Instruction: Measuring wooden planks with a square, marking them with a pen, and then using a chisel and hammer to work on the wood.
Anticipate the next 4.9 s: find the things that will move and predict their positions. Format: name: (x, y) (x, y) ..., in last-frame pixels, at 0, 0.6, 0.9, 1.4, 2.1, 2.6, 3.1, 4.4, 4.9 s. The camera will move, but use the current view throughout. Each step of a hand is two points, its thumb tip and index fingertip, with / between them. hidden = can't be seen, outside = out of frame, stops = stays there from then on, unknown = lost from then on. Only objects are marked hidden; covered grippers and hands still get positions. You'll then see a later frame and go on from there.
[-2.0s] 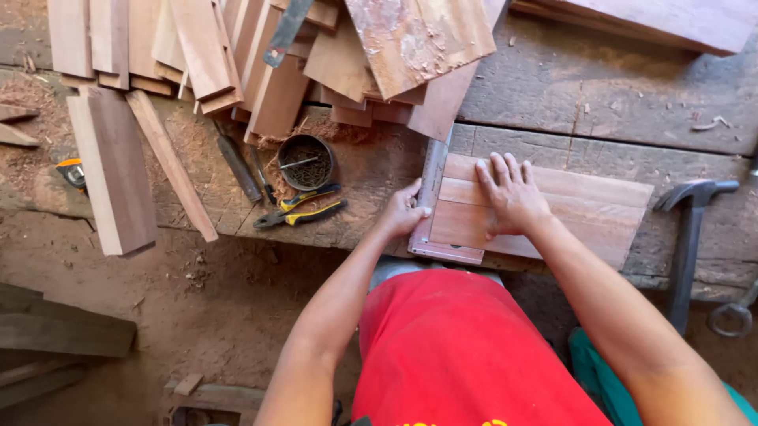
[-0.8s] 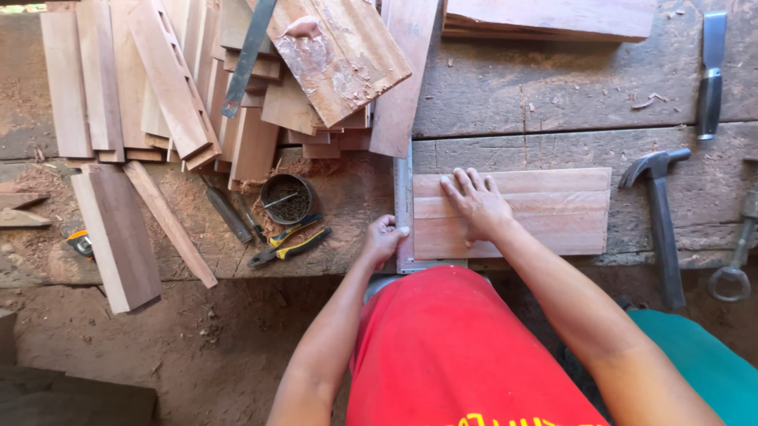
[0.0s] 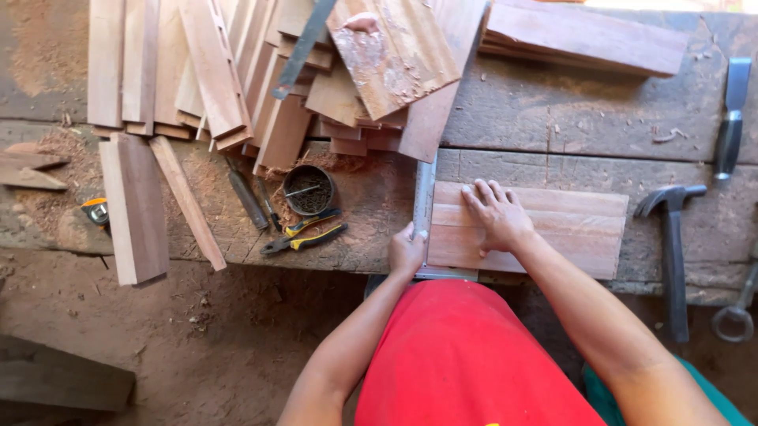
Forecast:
metal try square: (423, 215) (422, 217) (426, 214) (422, 217) (424, 218) (413, 221) (420, 242) (630, 255) (630, 249)
panel of joined wooden planks: (527, 230) (521, 230) (527, 232) (528, 236) (531, 236) (536, 238) (534, 236) (514, 248) (501, 234)
left hand: (421, 233)/(412, 221) (420, 233)/(413, 220) (427, 236)/(416, 224) (425, 238)/(420, 234) (420, 230)/(419, 225) (404, 242)/(407, 243) (401, 264)/(406, 263) (518, 295)/(520, 234) (514, 273)/(514, 206)
right hand: (484, 257)/(466, 189) (480, 259)/(462, 188) (488, 259)/(468, 190) (486, 260)/(466, 193) (489, 261)/(467, 194) (493, 266)/(471, 193) (504, 267)/(512, 251) (606, 301)/(603, 288) (622, 284)/(616, 272)

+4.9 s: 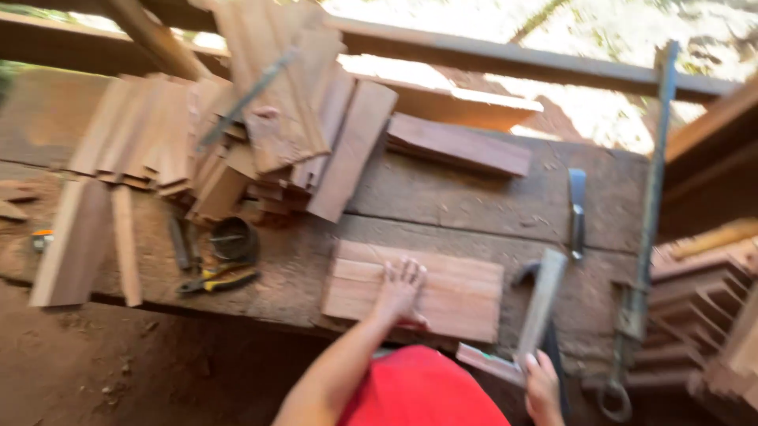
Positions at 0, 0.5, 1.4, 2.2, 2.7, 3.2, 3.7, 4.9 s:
metal try square: (535, 322) (522, 303) (539, 316) (528, 315) (532, 314) (519, 314) (505, 299) (439, 262)
panel of joined wooden planks: (412, 291) (418, 291) (418, 290) (428, 292) (434, 287) (429, 281) (423, 284) (449, 289)
left hand: (422, 328)/(421, 266) (432, 324)/(424, 266) (352, 257)/(327, 252) (325, 251)/(330, 255) (344, 279)/(342, 271) (349, 276)/(350, 273) (332, 270)/(335, 262) (222, 249)/(221, 254)
right hand: (531, 356)/(528, 346) (521, 338)/(522, 318) (538, 353)/(543, 333) (522, 350)/(531, 332) (528, 343)/(531, 333) (519, 341)/(518, 335) (505, 338)/(507, 328) (486, 320)/(498, 314)

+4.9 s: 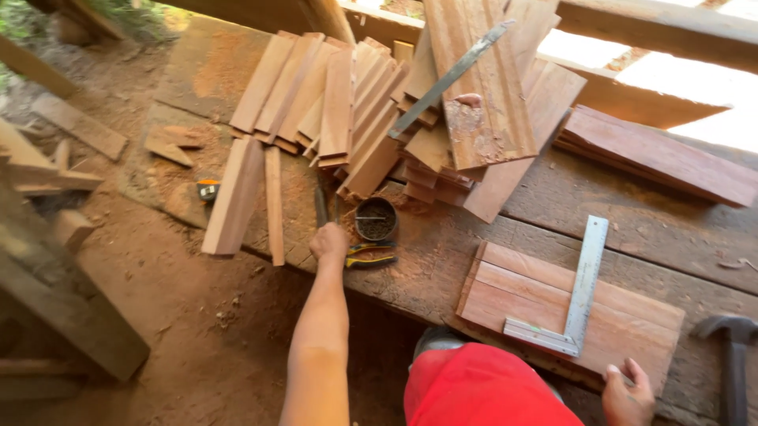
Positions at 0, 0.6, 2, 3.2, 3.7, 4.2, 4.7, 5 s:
metal try square: (583, 293) (583, 293) (562, 299) (633, 348) (622, 339) stops
panel of joined wooden planks: (568, 317) (569, 320) (567, 323) (590, 333) stops
black and silver pen: hidden hidden hidden (617, 420) (596, 401) stops
left hand: (340, 228)/(337, 232) (388, 274)/(387, 281) (558, 282)/(553, 270) (584, 404)/(638, 385) (588, 405)/(640, 382) (589, 404)/(641, 385) (591, 404)/(642, 386) (593, 407)/(645, 390)
right hand: (613, 366)/(627, 361) (586, 371)/(595, 357) (558, 374)/(550, 352) outside/(669, 419) (643, 420)/(649, 400) (632, 415)/(635, 395) stops

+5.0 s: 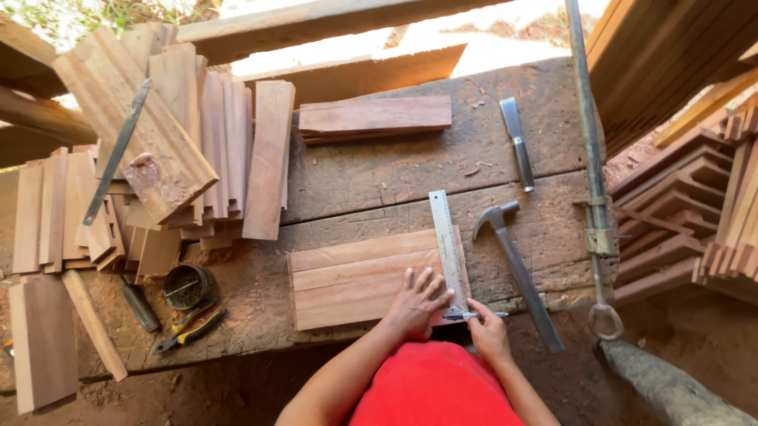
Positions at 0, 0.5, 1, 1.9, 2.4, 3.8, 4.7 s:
black and silver pen: (476, 315) (477, 314) (478, 313) (475, 309) (475, 309) (503, 255) (465, 251)
left hand: (427, 330)/(451, 292) (435, 332)/(452, 292) (438, 328)/(451, 289) (430, 330)/(447, 290) (430, 330)/(448, 290) (435, 318)/(449, 291) (436, 310)/(449, 290)
right hand: (472, 318)/(469, 300) (469, 317)/(469, 301) (467, 315)/(468, 299) (464, 312)/(467, 296) (465, 313)/(465, 296) (492, 248)/(492, 246) (458, 247)/(460, 239)

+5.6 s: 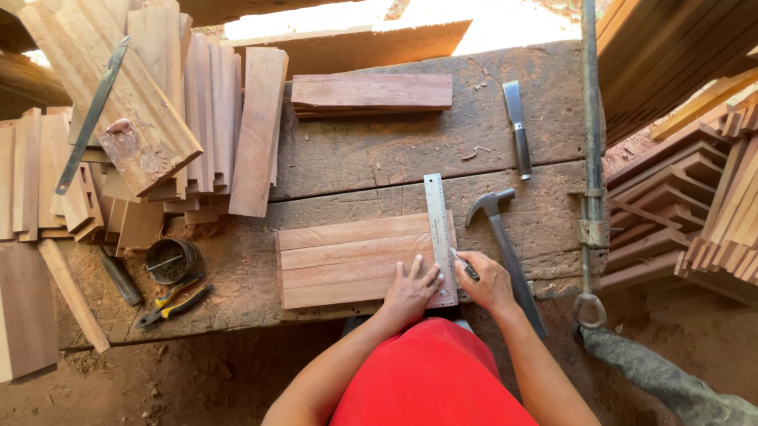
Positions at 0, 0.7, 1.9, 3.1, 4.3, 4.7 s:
black and silver pen: (465, 265) (476, 288) (478, 290) (465, 228) (473, 289) (476, 306)
left hand: (428, 297)/(441, 277) (426, 299)/(441, 278) (426, 298)/(441, 275) (425, 299)/(443, 276) (424, 298)/(443, 277) (420, 312)/(443, 276)
right hand: (459, 262)/(461, 254) (470, 287)/(470, 276) (470, 287)/(471, 276) (459, 228)/(462, 216) (468, 288)/(468, 277) (469, 304)/(469, 293)

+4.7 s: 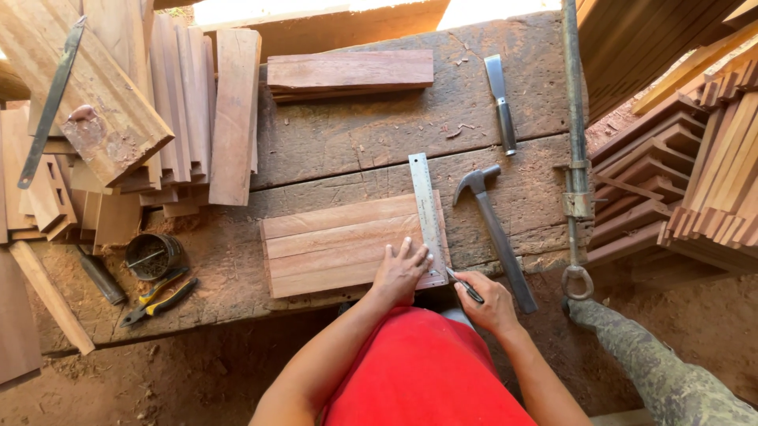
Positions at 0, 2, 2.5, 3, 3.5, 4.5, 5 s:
metal try square: (428, 222) hidden (459, 242) (443, 218) (411, 164) (391, 179) (352, 243)
panel of joined wooden planks: (354, 245) (330, 246) (276, 253) (273, 246) stops
narrow wooden strip: hidden hidden hidden hidden (283, 286) (273, 265) (238, 272)
black and silver pen: (465, 285) hidden (475, 318) (463, 292) (453, 210) (435, 219) (347, 216)
left hand: (410, 295)/(431, 257) (347, 294)/(362, 228) (302, 293)/(310, 231) (310, 290)/(306, 258) (315, 295)/(303, 270) (304, 258)/(297, 244) (314, 248)/(301, 215)

